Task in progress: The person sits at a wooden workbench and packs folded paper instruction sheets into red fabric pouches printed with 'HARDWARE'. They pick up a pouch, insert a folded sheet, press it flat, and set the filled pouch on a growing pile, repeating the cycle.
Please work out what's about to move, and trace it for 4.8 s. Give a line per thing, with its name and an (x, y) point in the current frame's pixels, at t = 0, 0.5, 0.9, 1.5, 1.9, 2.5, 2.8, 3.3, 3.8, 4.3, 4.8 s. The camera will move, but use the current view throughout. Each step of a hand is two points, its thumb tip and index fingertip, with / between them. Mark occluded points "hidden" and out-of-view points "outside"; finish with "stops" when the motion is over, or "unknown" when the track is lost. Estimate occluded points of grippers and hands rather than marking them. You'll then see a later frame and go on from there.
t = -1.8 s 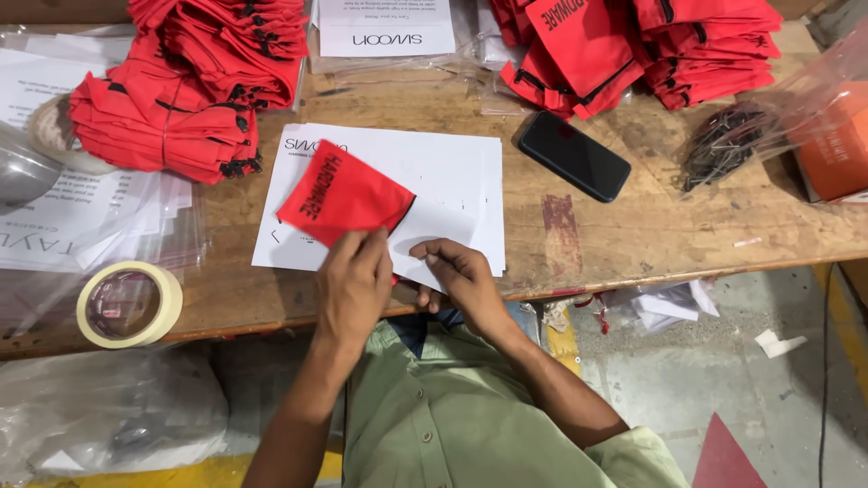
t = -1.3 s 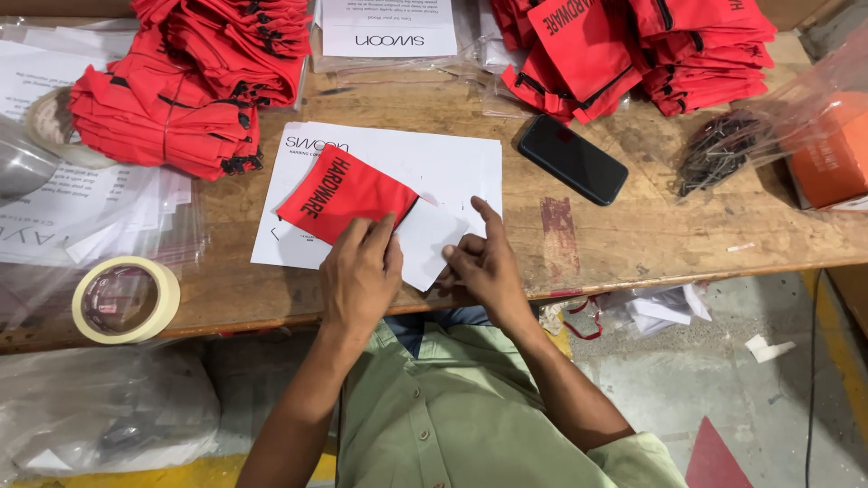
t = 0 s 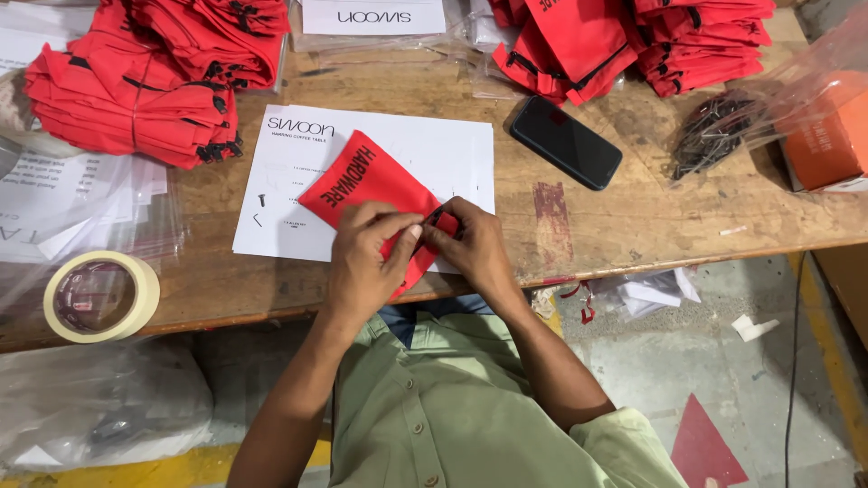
red HARDWARE zip pouch: (377, 201) (379, 205) outside outside stops
left hand: (417, 230)/(417, 215) (423, 257)/(411, 195) (431, 260)/(402, 192) (432, 292)/(399, 211) (430, 291)/(406, 223) (436, 294)/(407, 228) (438, 293)/(407, 227) (429, 279)/(396, 215) (429, 286)/(399, 219) (454, 289)/(401, 175) (399, 220)/(351, 176)
right hand: (424, 232)/(441, 224) (421, 209)/(425, 213) (644, 50)/(697, 39) (451, 188)/(460, 145) (447, 187)/(460, 140) (435, 183)/(445, 142) (437, 183)/(445, 146) (576, 293)/(571, 294) (441, 204)/(450, 155) (450, 187)/(442, 202) (437, 154)/(429, 140)

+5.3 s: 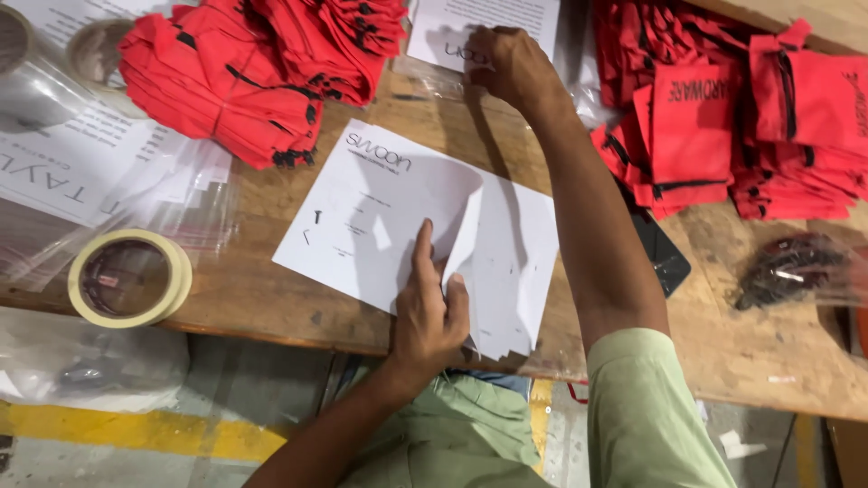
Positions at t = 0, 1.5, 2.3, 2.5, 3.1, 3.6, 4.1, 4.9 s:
Swoon coffee table instruction sheet: (400, 224) (433, 227) (340, 245) (356, 222) (382, 183) (474, 216) (473, 245) (496, 265)
Swoon care text sheet: (486, 30) outside (448, 144) (477, 185) (529, 239) (569, 244) (544, 213) (482, 256)
left hand: (453, 279)/(423, 221) (550, 284)/(494, 236) (436, 297)/(378, 251) (426, 258)/(408, 216) (465, 237)/(470, 195) (542, 280)/(549, 235) (514, 243)/(507, 199) (410, 200)/(417, 157)
right hand: (474, 75)/(477, 41) outside (565, 194)/(535, 181) (578, 261)/(573, 250) (550, 311)/(539, 296) (566, 305)/(549, 285) (570, 280)/(560, 281) (586, 283)/(592, 266)

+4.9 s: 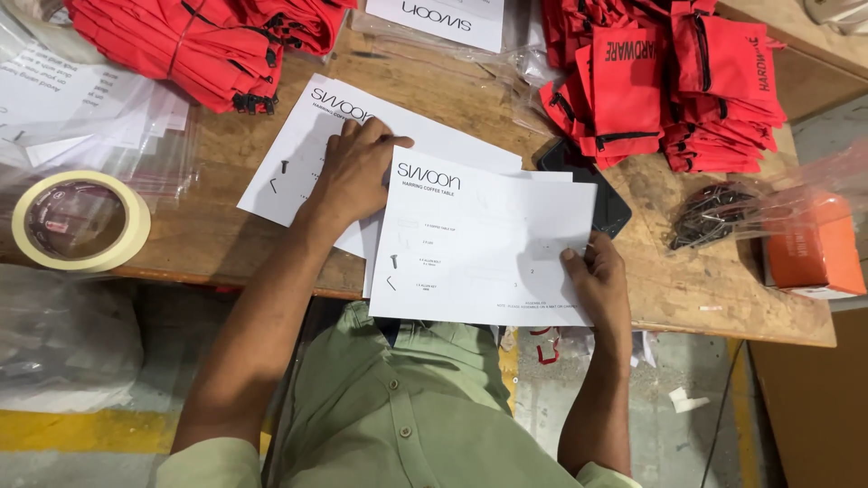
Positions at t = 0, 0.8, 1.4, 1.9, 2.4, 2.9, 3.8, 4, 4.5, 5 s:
Swoon coffee table instruction sheet: (486, 241) (461, 215) (450, 224) (455, 213) (449, 210) (446, 211) (445, 208) (445, 208) (448, 189) (449, 178)
Swoon care text sheet: (475, 230) (457, 201) (444, 205) (442, 208) (440, 208) hidden hidden hidden hidden hidden
left hand: (406, 184)/(410, 145) (373, 135)/(364, 93) (371, 120)/(387, 108) (386, 153)/(394, 109) (378, 153)/(389, 104) (368, 155)/(371, 97) (374, 144)/(379, 99) (374, 145)/(379, 101) (352, 121)/(355, 90) (347, 116)/(356, 96)
right hand: (566, 252)/(569, 238) (550, 228)/(573, 189) (552, 221)/(560, 207) (558, 208)/(559, 210) (553, 204)/(555, 200) (540, 271)/(566, 225) (532, 289)/(563, 233) (530, 288)/(562, 229) (515, 221)/(517, 207) (508, 194)/(504, 184)

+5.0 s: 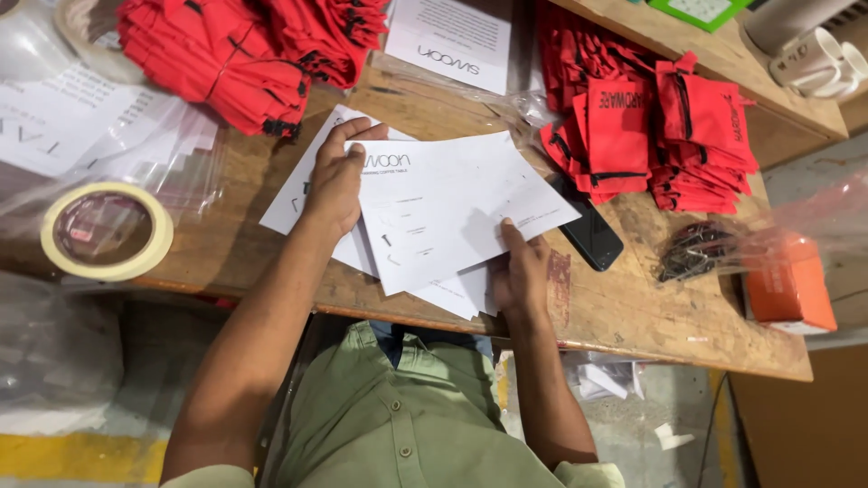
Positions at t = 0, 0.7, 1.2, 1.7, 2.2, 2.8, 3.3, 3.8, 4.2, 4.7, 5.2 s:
Swoon coffee table instruction sheet: (454, 206) (412, 205) (412, 207) (411, 208) (412, 218) (417, 226) (421, 219) (431, 223) (433, 190) (427, 189) (403, 209)
left hand: (362, 143)/(372, 125) (360, 146)/(369, 125) (361, 141)/(370, 126) (369, 148)/(373, 127) (365, 168)/(373, 129) (368, 179)/(373, 130) (361, 167)/(365, 119) (410, 145)/(426, 79) (454, 221)/(476, 161) (437, 303)/(422, 262) (423, 299)/(411, 270)
right hand: (509, 224)/(505, 214) (444, 274)/(418, 235) (438, 272)/(412, 241) (431, 271)/(410, 244) (442, 223)/(440, 188) (422, 198)/(437, 161) (455, 333)/(465, 279) (493, 192)/(470, 201) (458, 207)/(456, 215) (472, 204)/(476, 213) (438, 263)/(416, 227)

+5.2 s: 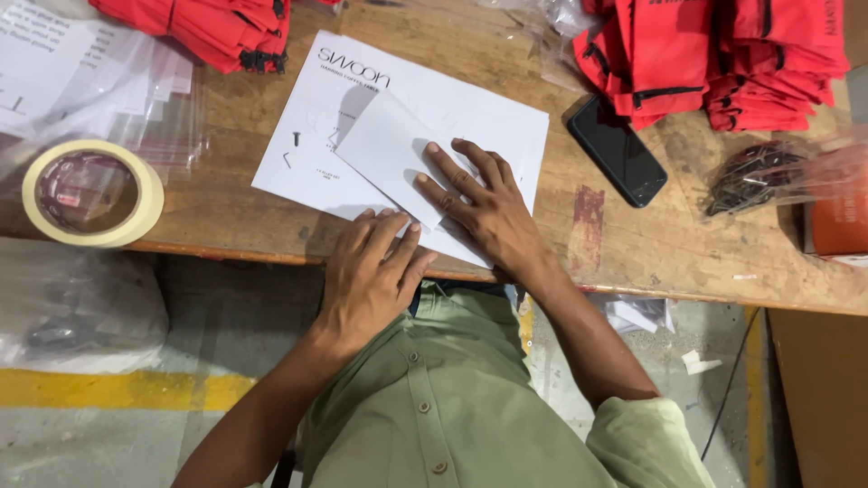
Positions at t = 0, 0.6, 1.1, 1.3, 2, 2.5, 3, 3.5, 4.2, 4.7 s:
Swoon coffee table instruction sheet: (400, 156) (398, 156) (396, 155) (398, 157) (407, 153) (405, 155) (405, 149) (401, 139) (413, 130) (397, 122)
left hand: (430, 259)/(414, 227) (430, 255)/(414, 231) (420, 251)/(409, 234) (401, 248)/(409, 226) (407, 234)/(414, 229) (420, 221)/(435, 228) (393, 155)/(387, 142) (389, 153)/(387, 127) (359, 120)/(357, 114) (337, 129)/(336, 111)
right hand: (447, 214)/(417, 177) (428, 215)/(409, 175) (424, 216)/(406, 177) (417, 220)/(407, 176) (478, 183)/(510, 119) (484, 225)/(471, 186) (481, 205)/(468, 160) (405, 111)/(412, 77) outside outside

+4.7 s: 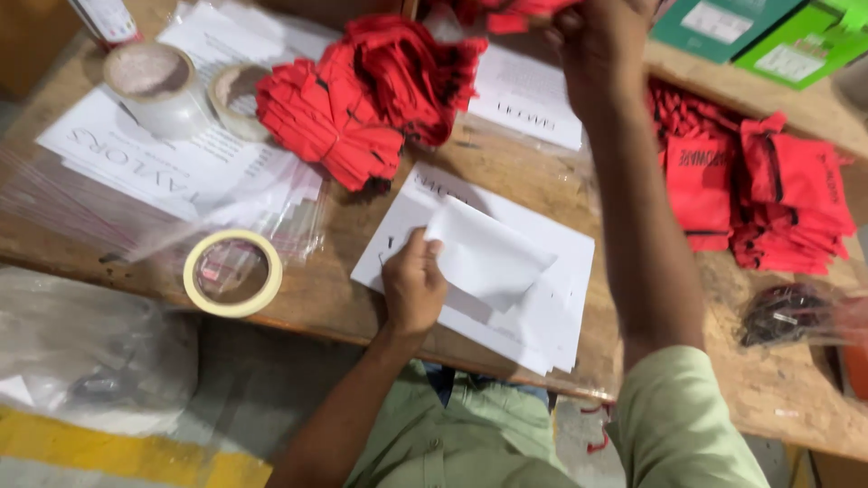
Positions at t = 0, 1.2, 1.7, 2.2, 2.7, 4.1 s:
Swoon coffee table instruction sheet: (488, 253) (484, 188) (481, 201) (488, 202) (603, 207) (543, 270)
red HARDWARE zip pouch: (522, 11) (481, 232) (475, 233) (481, 256) (478, 247) (480, 235)
left hand: (439, 252)/(441, 239) (486, 280)/(492, 269) (491, 270)/(481, 266) (478, 319)/(484, 306) (520, 285)/(507, 272) (541, 275)/(545, 256)
right hand: outside (488, 202)/(480, 178) (494, 211)/(482, 187) (495, 217)/(486, 182) (612, 213)/(597, 210) (540, 261)/(539, 263)

